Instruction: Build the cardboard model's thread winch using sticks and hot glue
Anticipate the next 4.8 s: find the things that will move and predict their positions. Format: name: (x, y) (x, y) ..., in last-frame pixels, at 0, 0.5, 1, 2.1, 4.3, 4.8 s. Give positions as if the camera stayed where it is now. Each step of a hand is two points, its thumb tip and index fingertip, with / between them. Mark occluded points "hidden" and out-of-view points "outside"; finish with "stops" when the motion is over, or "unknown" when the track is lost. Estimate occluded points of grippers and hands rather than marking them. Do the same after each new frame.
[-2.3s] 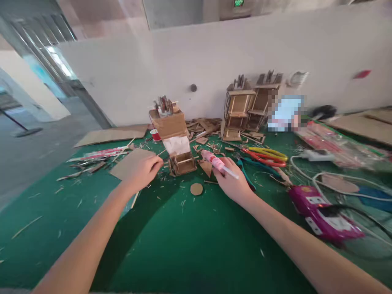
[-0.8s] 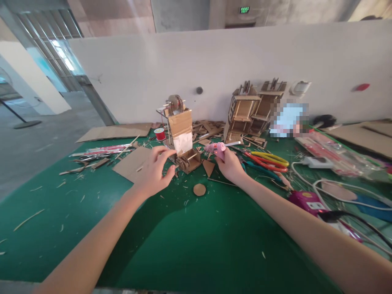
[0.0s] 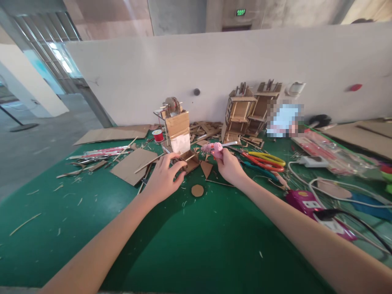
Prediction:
left hand: (182, 172)/(186, 166) (176, 167)/(174, 151) (168, 152)/(164, 140) (170, 156)/(167, 150) (165, 157)/(166, 147) (165, 159)/(164, 148)
right hand: (218, 157)/(217, 156) (218, 162)/(220, 166) (191, 169)/(185, 167) (195, 166)/(191, 166) (209, 111)/(209, 108) (206, 112)/(204, 111)

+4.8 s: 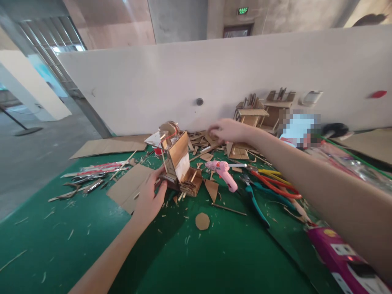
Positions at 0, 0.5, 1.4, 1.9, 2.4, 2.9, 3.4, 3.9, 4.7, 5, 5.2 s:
cardboard winch model: (178, 160) (175, 163) (176, 168) (188, 170) (186, 161) (188, 166) stops
round cardboard disc: (202, 221) hidden hidden (204, 205) (203, 211) (202, 212) (206, 213) (208, 214) (204, 217) stops
thin wooden stick: (229, 209) hidden hidden hidden hidden hidden (229, 243) (237, 180) (212, 196) (212, 196) (211, 200)
left hand: (166, 181)/(165, 167) (161, 163)/(167, 160) (191, 197)/(195, 190) (187, 203)/(198, 193) (172, 185)/(167, 171) (179, 194)/(174, 177) (207, 223)/(203, 212) (213, 229)/(202, 205) (210, 223)/(201, 218) stops
right hand: (211, 128)/(209, 127) (206, 234)/(205, 225) (208, 187)/(206, 186) (211, 213)/(203, 209) (213, 219)/(204, 210) (234, 207)/(226, 204) (223, 242)/(220, 235) (241, 171)/(244, 194) (213, 185)/(220, 201) (210, 191)/(215, 204) (209, 192)/(206, 199)

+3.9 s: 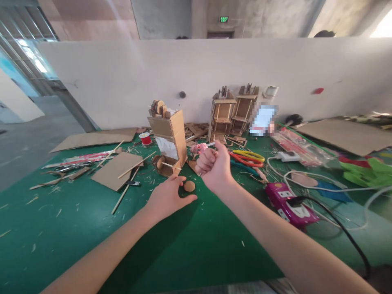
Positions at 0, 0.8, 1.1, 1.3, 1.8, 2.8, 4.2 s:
round cardboard disc: (189, 186) (186, 188) (186, 188) (186, 189) (188, 186) (187, 173) (186, 172)
thin wooden stick: (207, 147) (191, 166) (190, 166) (189, 169) (196, 179) (186, 164) hidden
left hand: (193, 196)/(185, 181) (191, 192)/(183, 191) (191, 192)/(184, 190) (191, 192)/(184, 189) (189, 190)/(184, 187) (183, 179)/(190, 173) (186, 172)/(189, 166)
right hand: (211, 142)/(213, 159) (192, 159)/(198, 171) (189, 163)/(193, 173) (188, 164)/(185, 170) (201, 167)/(194, 163) (187, 188)/(185, 167) (189, 176)/(188, 169)

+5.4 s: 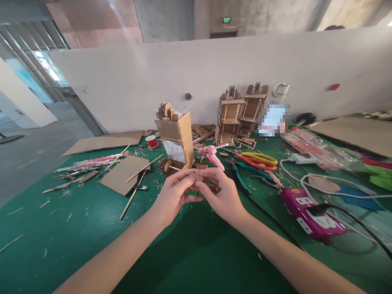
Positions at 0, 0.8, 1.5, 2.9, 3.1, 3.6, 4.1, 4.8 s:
round cardboard disc: (195, 178) (189, 175) (184, 174) (190, 187) (197, 189) (200, 180) (199, 182) (196, 191)
thin wooden stick: hidden (186, 173) (182, 177) (189, 187) (196, 190) (200, 178) (199, 181) (194, 183)
left hand: (197, 176)/(201, 172) (190, 178)/(191, 170) (192, 178)/(190, 173) (187, 174)/(195, 183) (200, 189)/(203, 188) (197, 192)/(203, 192) (196, 192)/(200, 194) (195, 199)/(194, 204)
right hand: (198, 185)/(199, 176) (198, 186)/(197, 171) (199, 187)/(197, 178) (204, 177)/(206, 164) (205, 177)/(209, 160) (203, 183)/(199, 182) (203, 188)/(200, 172) (201, 196)/(194, 180)

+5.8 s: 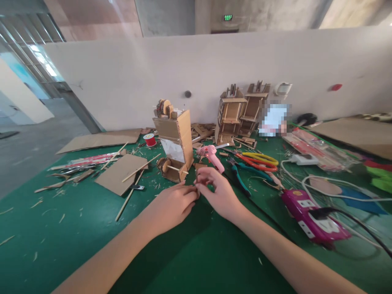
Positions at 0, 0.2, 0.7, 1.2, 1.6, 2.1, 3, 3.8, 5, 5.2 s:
cardboard winch model: (175, 140) (175, 140) (175, 140) (175, 140) (175, 141) (172, 143) (170, 148) (171, 146) (173, 147) (173, 148)
round cardboard disc: (195, 188) (194, 188) (194, 183) (195, 187) (198, 180) (196, 178) (198, 177) (197, 177) stops
left hand: (194, 202)/(199, 200) (193, 197)/(200, 195) (190, 178)/(189, 178) (196, 189)/(195, 188) (177, 177)/(178, 161) (176, 176)/(183, 169) (185, 180)/(189, 177) (184, 179)/(191, 174) (188, 180)/(194, 175) (189, 180)/(194, 175)
right hand: (200, 183)/(198, 173) (209, 179)/(202, 169) (203, 186)/(197, 172) (199, 191)/(195, 179) (201, 182)/(201, 174) (199, 180)/(201, 172) (200, 176)/(201, 170) (201, 180)/(199, 174) stops

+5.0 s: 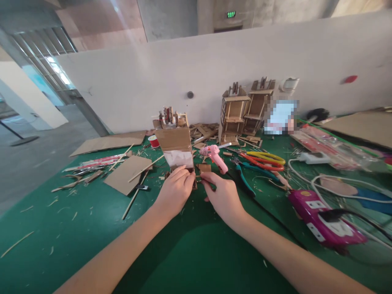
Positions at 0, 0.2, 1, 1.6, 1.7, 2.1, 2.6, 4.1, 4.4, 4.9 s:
left hand: (191, 180)/(197, 175) (192, 180)/(197, 175) (193, 179)/(196, 174) (193, 179)/(196, 178) (193, 180)/(195, 179) (192, 181)/(195, 175) (186, 179)/(188, 179) (187, 179)/(188, 182) (186, 179)/(185, 183) (186, 179)/(185, 184)
right hand: (204, 182)/(198, 177) (203, 180)/(200, 176) (204, 180)/(198, 176) (202, 181)/(195, 177) (202, 182)/(193, 176) (200, 182)/(195, 174) (198, 182)/(197, 173) (197, 182)/(194, 166) (198, 182)/(193, 169) (197, 182)/(196, 173)

